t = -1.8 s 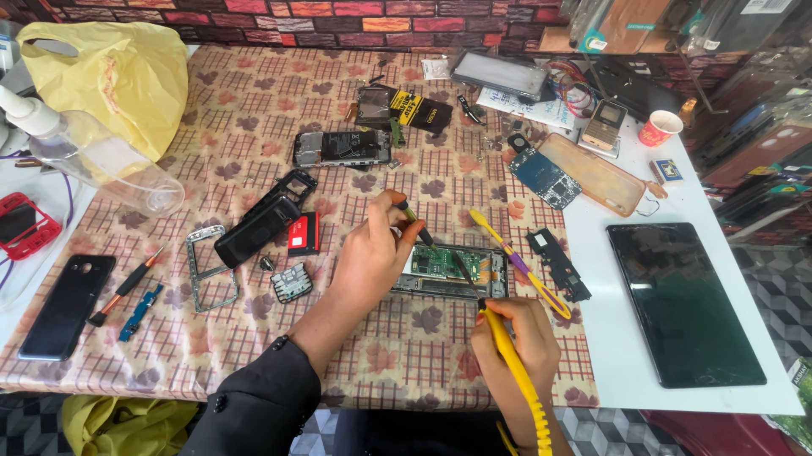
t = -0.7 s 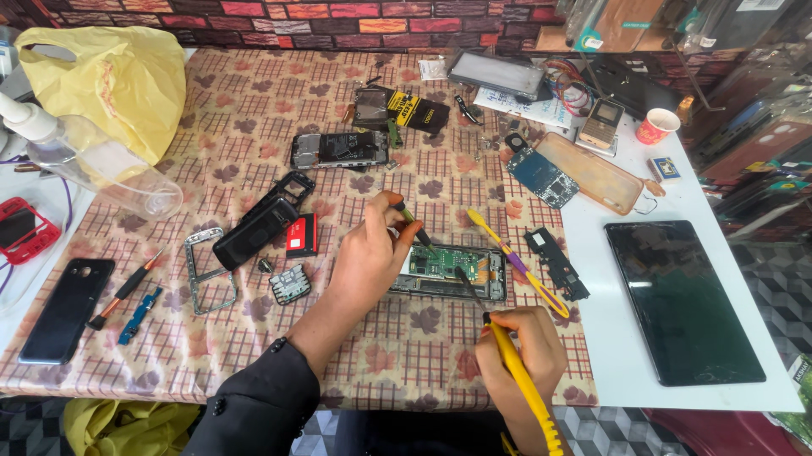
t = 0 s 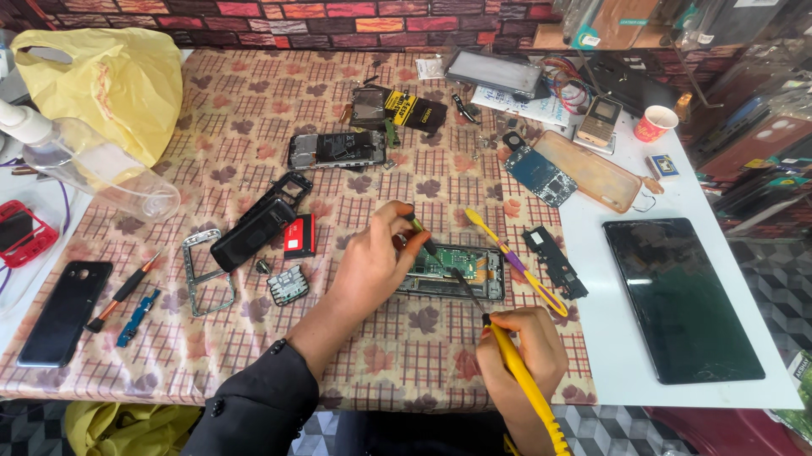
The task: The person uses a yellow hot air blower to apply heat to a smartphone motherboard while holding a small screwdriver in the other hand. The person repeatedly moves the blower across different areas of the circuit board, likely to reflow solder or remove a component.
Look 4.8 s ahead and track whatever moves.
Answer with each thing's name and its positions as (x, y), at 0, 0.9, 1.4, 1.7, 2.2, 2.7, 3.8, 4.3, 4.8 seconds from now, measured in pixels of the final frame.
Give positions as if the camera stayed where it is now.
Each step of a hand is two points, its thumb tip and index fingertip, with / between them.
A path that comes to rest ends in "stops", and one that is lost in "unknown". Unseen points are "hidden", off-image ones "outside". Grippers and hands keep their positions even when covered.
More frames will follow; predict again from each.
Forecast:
yellow soldering iron: (511, 356) (510, 358) (504, 363) (498, 359) (506, 363) (502, 362) (495, 356) stops
right hand: (492, 333)/(498, 322) (491, 334)/(497, 323) (484, 340)/(489, 325) (481, 336)/(484, 322) (489, 341)/(493, 326) (483, 341)/(488, 326) (476, 336)/(480, 320) stops

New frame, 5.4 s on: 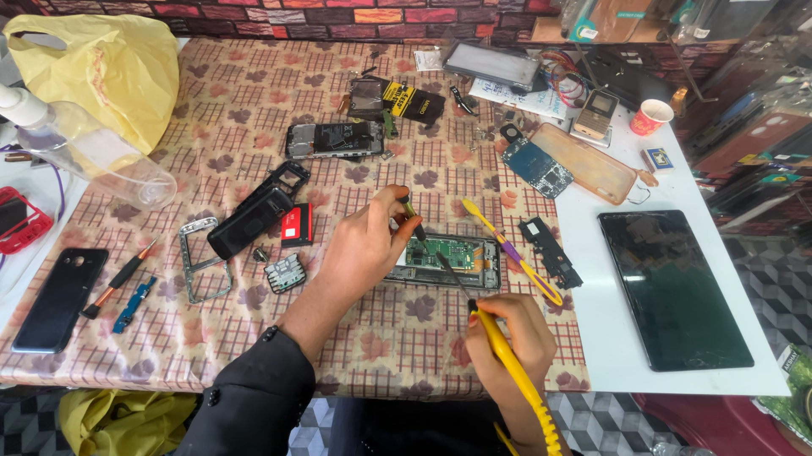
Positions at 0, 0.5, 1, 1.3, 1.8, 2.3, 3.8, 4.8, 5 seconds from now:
yellow soldering iron: (497, 342) (493, 325) (499, 323) (513, 338) (507, 323) (513, 314) (509, 315) stops
right hand: (481, 319)/(486, 304) (464, 309)/(480, 289) (472, 307)/(486, 284) (484, 320)/(495, 302) (470, 307)/(483, 294) (478, 306)/(499, 291) (475, 303)/(489, 291) stops

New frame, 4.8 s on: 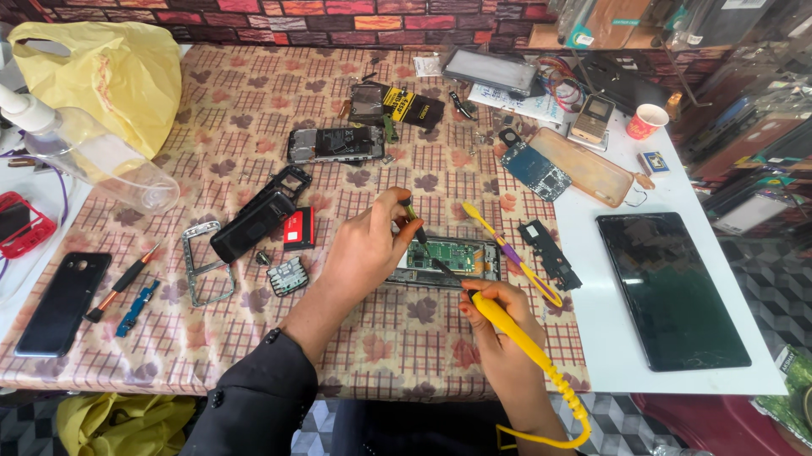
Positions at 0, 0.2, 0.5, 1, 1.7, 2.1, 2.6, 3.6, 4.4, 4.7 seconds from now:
yellow soldering iron: (502, 319) (504, 320) (505, 320) (505, 321) (517, 319) (564, 269) (527, 194) (534, 208) (527, 213) (528, 214)
small green and black screwdriver: (414, 222) (414, 221) (414, 220) (414, 221) (414, 221) (409, 216) (400, 207) stops
left hand: (417, 223)/(400, 193) (417, 223)/(400, 193) (417, 222)/(400, 193) (417, 222)/(400, 192) (417, 221)/(400, 193) (412, 215)/(392, 183) (403, 208)/(378, 175) (398, 205)/(371, 169) (397, 205)/(379, 165) (397, 206)/(379, 167)
right hand: (469, 307)/(484, 294) (470, 306)/(486, 293) (470, 307)/(486, 293) (470, 305)/(485, 292) (481, 305)/(500, 294) (523, 267)/(554, 247) (496, 199)/(502, 189) (494, 210)/(503, 204) (487, 218)/(496, 211) (487, 216)/(497, 210)

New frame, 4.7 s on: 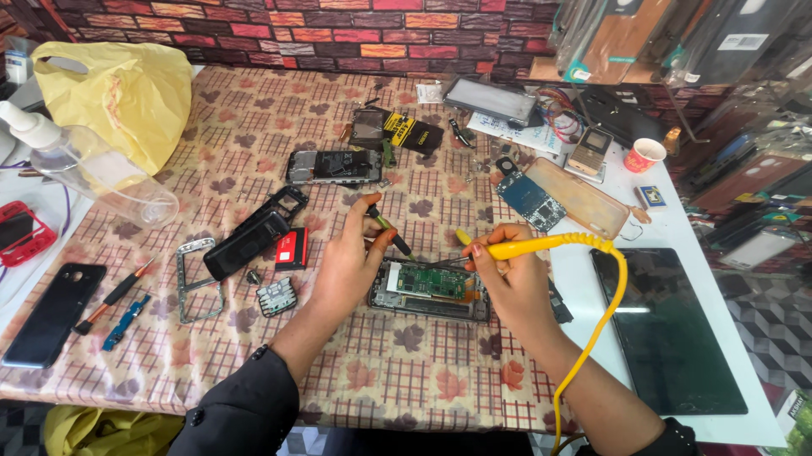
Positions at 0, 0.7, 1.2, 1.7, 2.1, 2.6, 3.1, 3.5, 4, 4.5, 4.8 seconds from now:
yellow soldering iron: (518, 248) (511, 255) (508, 259) (508, 260) (508, 262) (504, 267) (501, 270) (503, 269) (502, 270) (499, 273) (497, 276)
right hand: (477, 248)/(488, 243) (470, 256)/(481, 248) (470, 261)/(479, 255) (468, 261)/(477, 251) (469, 263)/(478, 253) (463, 269)/(472, 259) (461, 273)/(472, 260) (461, 271)/(472, 259) (461, 270)/(474, 259) (459, 275)/(470, 257) (456, 277)/(467, 262)

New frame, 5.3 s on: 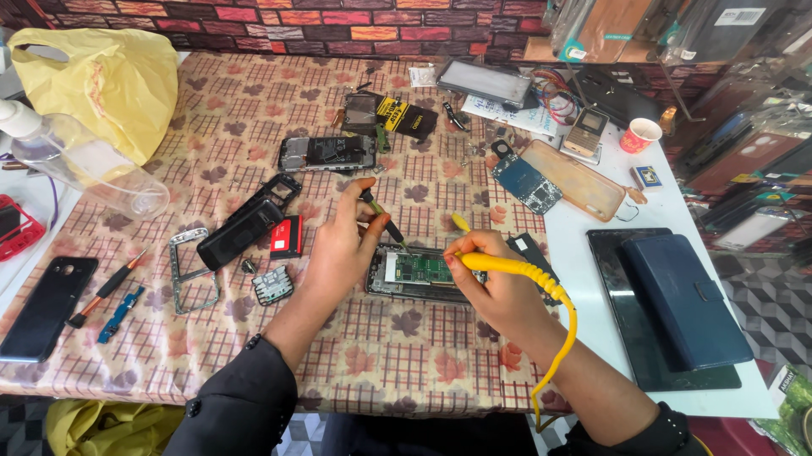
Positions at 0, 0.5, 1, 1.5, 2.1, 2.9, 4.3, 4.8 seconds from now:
yellow soldering iron: (494, 263) (494, 262) (492, 264) (490, 266) (485, 271) (488, 269) (483, 274) (481, 277)
right hand: (453, 265)/(463, 248) (453, 264)/(464, 248) (451, 266)/(461, 249) (451, 269)/(461, 251) (444, 276)/(454, 259) (445, 274)/(458, 255) (443, 279)/(449, 260) (440, 280)/(447, 261)

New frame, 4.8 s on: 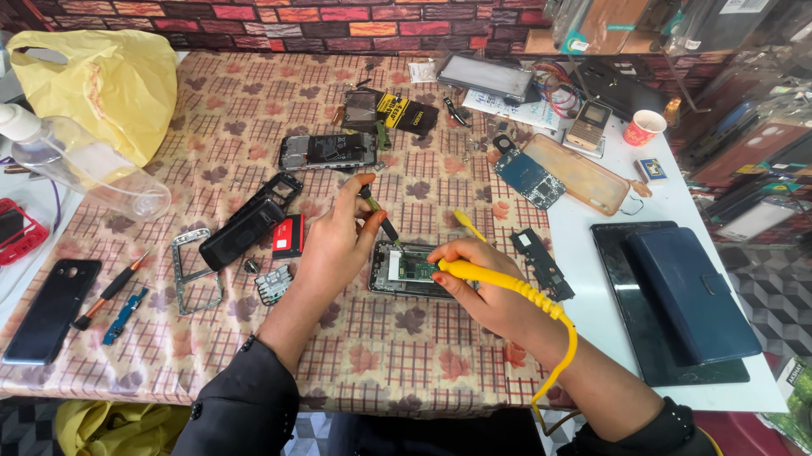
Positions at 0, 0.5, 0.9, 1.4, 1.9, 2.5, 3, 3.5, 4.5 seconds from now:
right hand: (441, 278)/(448, 258) (448, 277)/(457, 257) (441, 280)/(447, 259) (435, 285)/(445, 271) (435, 288)/(446, 274) (437, 283)/(445, 265) (447, 275)/(454, 256) stops

